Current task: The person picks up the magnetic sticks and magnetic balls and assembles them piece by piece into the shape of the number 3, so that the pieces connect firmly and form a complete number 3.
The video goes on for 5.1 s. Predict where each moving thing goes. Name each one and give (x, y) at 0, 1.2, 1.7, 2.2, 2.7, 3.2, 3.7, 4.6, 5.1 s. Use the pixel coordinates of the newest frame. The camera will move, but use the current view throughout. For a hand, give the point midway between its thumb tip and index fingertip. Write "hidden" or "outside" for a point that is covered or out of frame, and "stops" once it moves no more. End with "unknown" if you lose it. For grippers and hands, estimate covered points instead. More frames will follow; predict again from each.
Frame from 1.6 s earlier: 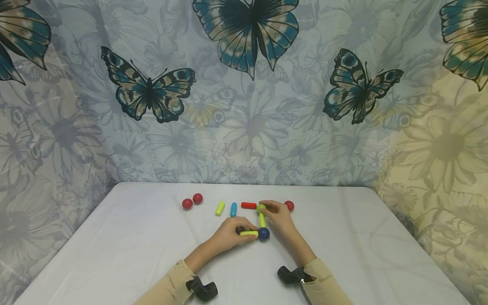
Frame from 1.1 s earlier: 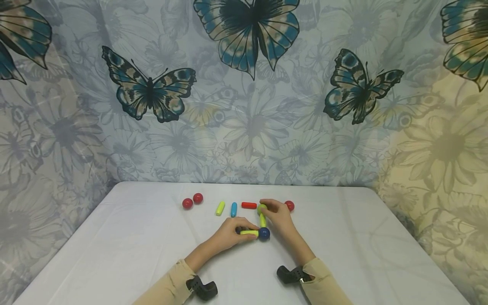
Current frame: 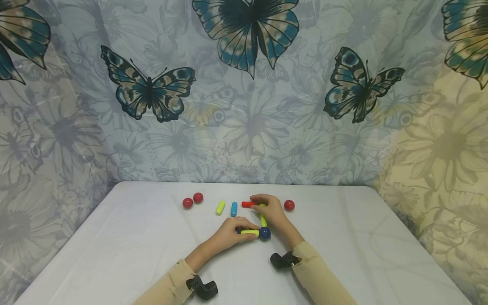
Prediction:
red magnetic stick: (249, 204) (249, 201) (253, 197) (258, 196) (261, 196) stops
right hand: (257, 203) (257, 200) (262, 195) (268, 195) stops

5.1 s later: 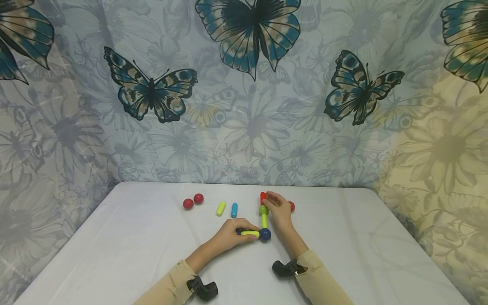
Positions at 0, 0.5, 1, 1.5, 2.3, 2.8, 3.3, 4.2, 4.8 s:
red magnetic ball: (291, 207) (291, 206) (291, 206) (291, 206) (288, 205) (286, 205) (286, 204) (281, 200) (275, 194)
right hand: (272, 196) (277, 194) (292, 193) (295, 200) (293, 204) (292, 205) (291, 204) (287, 199) (282, 193)

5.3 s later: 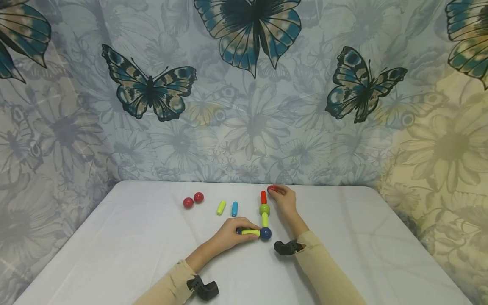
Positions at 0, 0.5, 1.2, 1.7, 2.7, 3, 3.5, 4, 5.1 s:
left hand: (266, 234) (266, 234) (265, 234) (265, 234) (265, 234) (265, 234) (265, 234) (266, 234) (235, 200)
right hand: (279, 189) (276, 186) (272, 185) (271, 186) (270, 189) (270, 189) (272, 192) (272, 200) (271, 205)

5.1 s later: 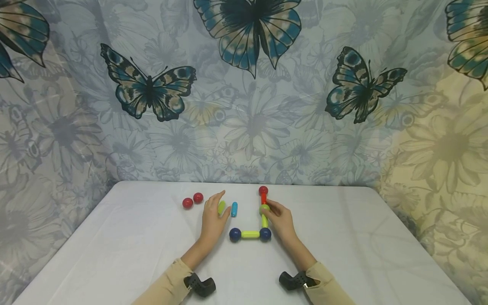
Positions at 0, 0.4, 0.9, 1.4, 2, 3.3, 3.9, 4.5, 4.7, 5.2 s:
yellow-green magnetic stick: (221, 208) (221, 208) (220, 208) (220, 208) (222, 208) (223, 205) (232, 196) (241, 190) (243, 189) (245, 187)
left hand: (235, 201) (230, 203) (230, 207) (228, 208) (228, 210) (232, 205) (241, 197) (249, 191) (251, 190) (253, 188)

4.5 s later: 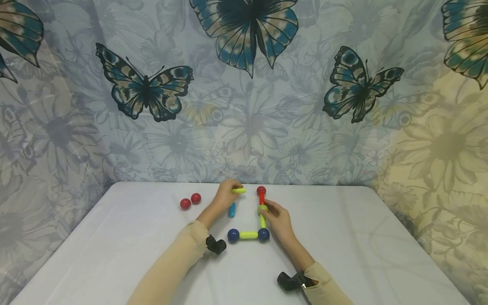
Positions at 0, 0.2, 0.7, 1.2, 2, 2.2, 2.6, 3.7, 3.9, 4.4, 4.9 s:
yellow-green magnetic stick: (239, 190) (241, 189) (242, 187) (246, 186) (248, 184) (250, 185) (251, 188) stops
left hand: (247, 191) (249, 190) (251, 188) (253, 186) (256, 186) (257, 186) (259, 189) (253, 188) (252, 187) (245, 184) (232, 186)

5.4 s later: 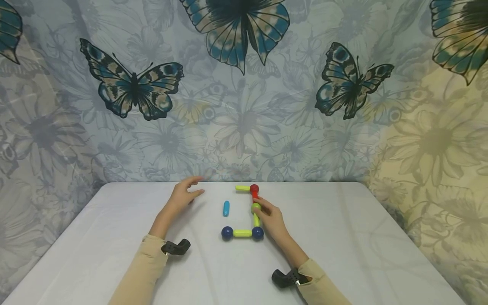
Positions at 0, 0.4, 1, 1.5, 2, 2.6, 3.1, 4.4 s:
red magnetic ball: (189, 198) (189, 198) (189, 197) (189, 197) (189, 196) (189, 196) (191, 194) (216, 189)
left hand: (209, 185) (200, 189) (199, 195) (198, 196) (198, 196) (198, 196) (199, 193) (226, 188)

